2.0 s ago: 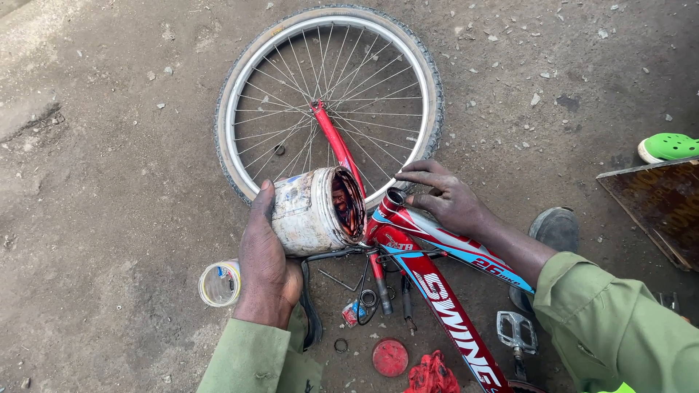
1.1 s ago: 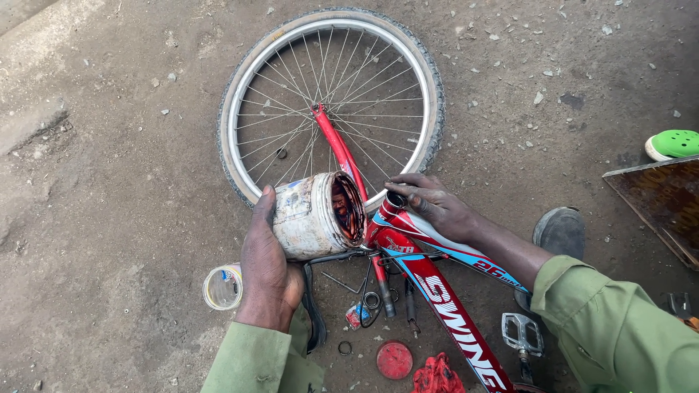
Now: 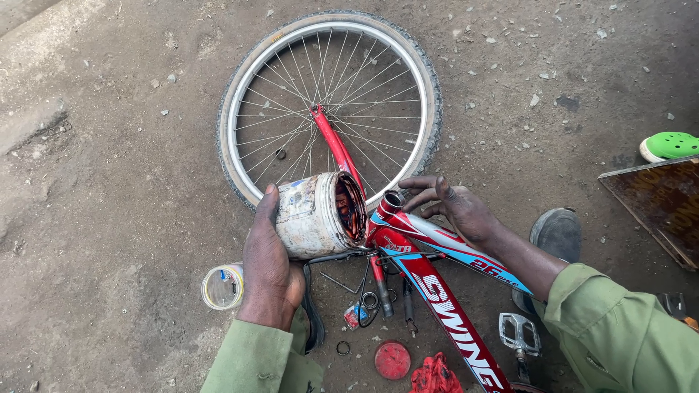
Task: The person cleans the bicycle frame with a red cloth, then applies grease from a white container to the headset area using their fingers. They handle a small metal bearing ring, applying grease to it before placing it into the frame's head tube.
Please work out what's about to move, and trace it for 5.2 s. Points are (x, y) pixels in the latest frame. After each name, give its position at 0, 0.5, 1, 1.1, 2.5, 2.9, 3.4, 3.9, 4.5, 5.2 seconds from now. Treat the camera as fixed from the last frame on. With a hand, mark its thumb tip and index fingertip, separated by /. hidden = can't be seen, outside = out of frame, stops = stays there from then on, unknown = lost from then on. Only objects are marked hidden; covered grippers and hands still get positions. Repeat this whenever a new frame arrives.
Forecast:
white grease container: (320, 215) (316, 211) (304, 201) (301, 201) (301, 204) (308, 207) (311, 210) (313, 208) (316, 212) (315, 214)
left hand: (276, 187)/(290, 186) (270, 184)/(286, 184) (248, 177)/(272, 174) (245, 177)/(268, 174) (247, 176)/(268, 174) (256, 182)/(275, 180) (264, 184)/(281, 181) (264, 185)/(278, 179) (265, 188)/(280, 181) (265, 192)/(279, 185)
right hand: (435, 177)/(398, 199) (412, 203)/(395, 203) (395, 196)/(398, 201) (397, 196)/(408, 189) (388, 215)/(399, 201) (385, 221)/(397, 207) (405, 198)/(405, 202) (402, 197)/(420, 203) (378, 237)/(403, 199) (487, 210)/(419, 196)

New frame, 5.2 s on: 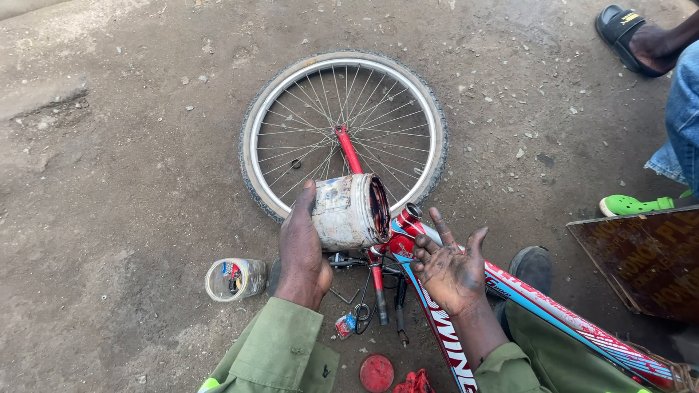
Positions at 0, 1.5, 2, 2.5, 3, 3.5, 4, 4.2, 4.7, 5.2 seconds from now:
white grease container: (349, 212) (347, 211) (347, 211) (347, 213) (343, 216) (362, 225) (404, 263) (424, 294) outside outside
left hand: (314, 185)/(318, 183) (311, 184)/(315, 180) (310, 184)/(315, 180) (308, 184)/(314, 181) (305, 187)/(318, 186) (323, 193)/(334, 196) (368, 213)/(398, 209) (401, 233)/(423, 240) (329, 204)/(340, 202) (307, 212)/(323, 207)
right hand: (490, 230)/(431, 212) (468, 236)/(418, 225) (398, 260)/(418, 228) (391, 264)/(424, 224) (460, 257)/(401, 264) (510, 254)/(424, 256) (440, 350)/(500, 239) (407, 339)/(459, 267) outside/(342, 375) outside/(347, 360)

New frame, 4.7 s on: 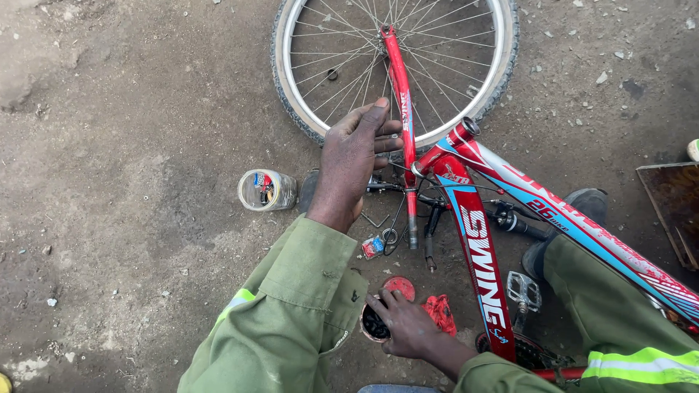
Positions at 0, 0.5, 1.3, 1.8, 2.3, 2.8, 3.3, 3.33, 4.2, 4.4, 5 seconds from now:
metal bearing ring: (390, 236) (390, 236) (390, 236) hidden hidden hidden (413, 284) (418, 281) (526, 238) (528, 235) (519, 241)
left hand: (380, 100)/(390, 103) (354, 106)/(371, 107) (336, 147)/(353, 146) (322, 147)/(342, 145) (333, 149)/(350, 148) (333, 150)/(350, 149) (406, 187)/(413, 182) (411, 197)/(418, 190) (502, 231)/(499, 233) (504, 227)/(500, 228) (501, 235)/(507, 230)
right hand: (383, 345)/(368, 289) (372, 306)/(372, 278) (413, 247)/(416, 241) (412, 249)/(419, 249) (407, 245)/(408, 241) (406, 244)/(406, 246) (410, 285)/(412, 287) (414, 282)/(415, 284) (530, 243)/(527, 242) (526, 244)/(522, 237) (518, 240)/(511, 240)

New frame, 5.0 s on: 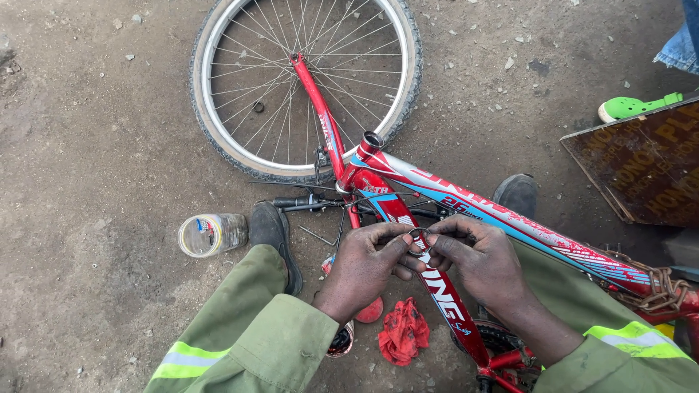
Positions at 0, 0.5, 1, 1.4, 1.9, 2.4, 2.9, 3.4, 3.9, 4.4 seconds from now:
metal bearing ring: (421, 241) (413, 237) (407, 236) (409, 237) (406, 228) (410, 228) (415, 236) (413, 239) (335, 199) (324, 206)
left hand: (411, 237)/(420, 231) (401, 233)/(414, 225) (392, 226)/(419, 216) (394, 227)/(418, 215) (394, 226)/(408, 209) (398, 231)/(409, 216) (409, 243)/(418, 224) (404, 234)/(420, 223) (324, 195)/(344, 181) (312, 203)/(324, 192)
right hand: (433, 238)/(429, 238) (423, 239)/(422, 230) (408, 256)/(402, 249) (407, 254)/(405, 244) (416, 246)/(419, 227) (424, 234)/(427, 223) (427, 234)/(429, 230) (423, 235)/(424, 234) (412, 230)/(412, 227) (398, 234)/(398, 230)

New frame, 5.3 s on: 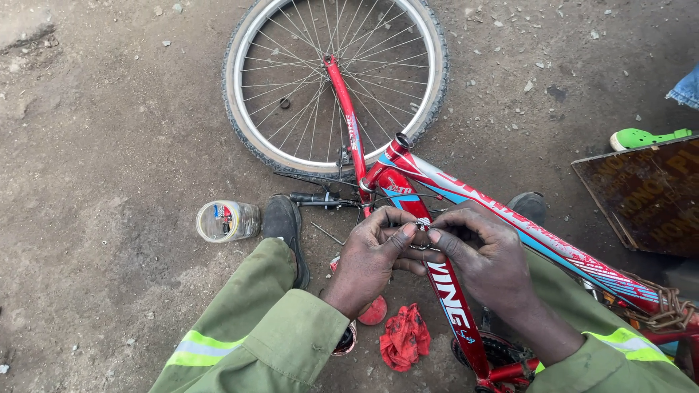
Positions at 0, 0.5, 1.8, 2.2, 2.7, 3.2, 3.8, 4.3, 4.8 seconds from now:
metal bearing ring: (422, 236) (432, 241) (428, 252) (428, 252) (421, 238) (430, 241) (432, 253) stops
left hand: (415, 226)/(417, 222) (434, 245)/(439, 224) (422, 248)/(441, 237) (421, 249)/(441, 237) (418, 239)/(431, 224) (426, 237)/(436, 227) (430, 245)/(441, 238) (431, 252)/(438, 243) (430, 266)/(440, 236)
right hand: (433, 231)/(434, 227) (441, 236)/(443, 234) (433, 249)/(441, 252) (435, 249)/(439, 249) (431, 246)/(433, 240) (439, 239)/(438, 236) (437, 247)/(444, 251) (441, 248)/(447, 257) (449, 253)/(443, 259)

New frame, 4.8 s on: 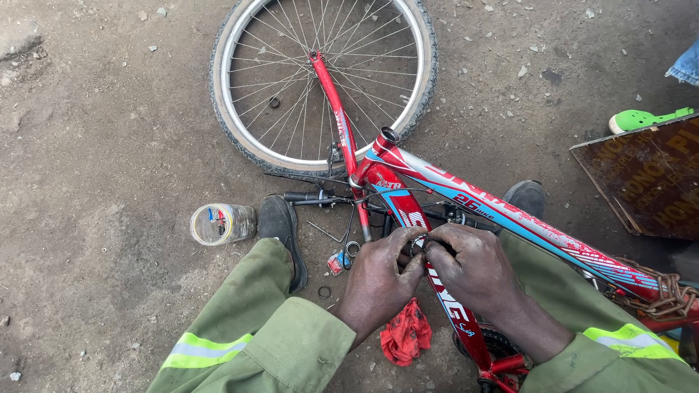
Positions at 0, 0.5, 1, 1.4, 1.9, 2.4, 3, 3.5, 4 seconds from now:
metal bearing ring: (421, 246) (417, 244) (423, 234) (417, 191) (421, 182) (422, 182) (425, 180) (416, 179) (400, 137)
left hand: (418, 261)/(428, 231) (414, 257)/(425, 229) (420, 236)/(420, 206) (397, 187)/(406, 175) (411, 177)/(414, 169) (413, 177)/(415, 168) (416, 181)/(421, 161) (408, 178)/(412, 160) (372, 145)/(370, 137)
right hand: (437, 247)/(432, 253) (433, 245)/(424, 248) (429, 229)/(426, 227) (431, 191)/(427, 190) (440, 180)/(433, 179) (443, 182)/(433, 179) (445, 179)/(433, 178) (434, 177)/(424, 174) (405, 148)/(405, 139)

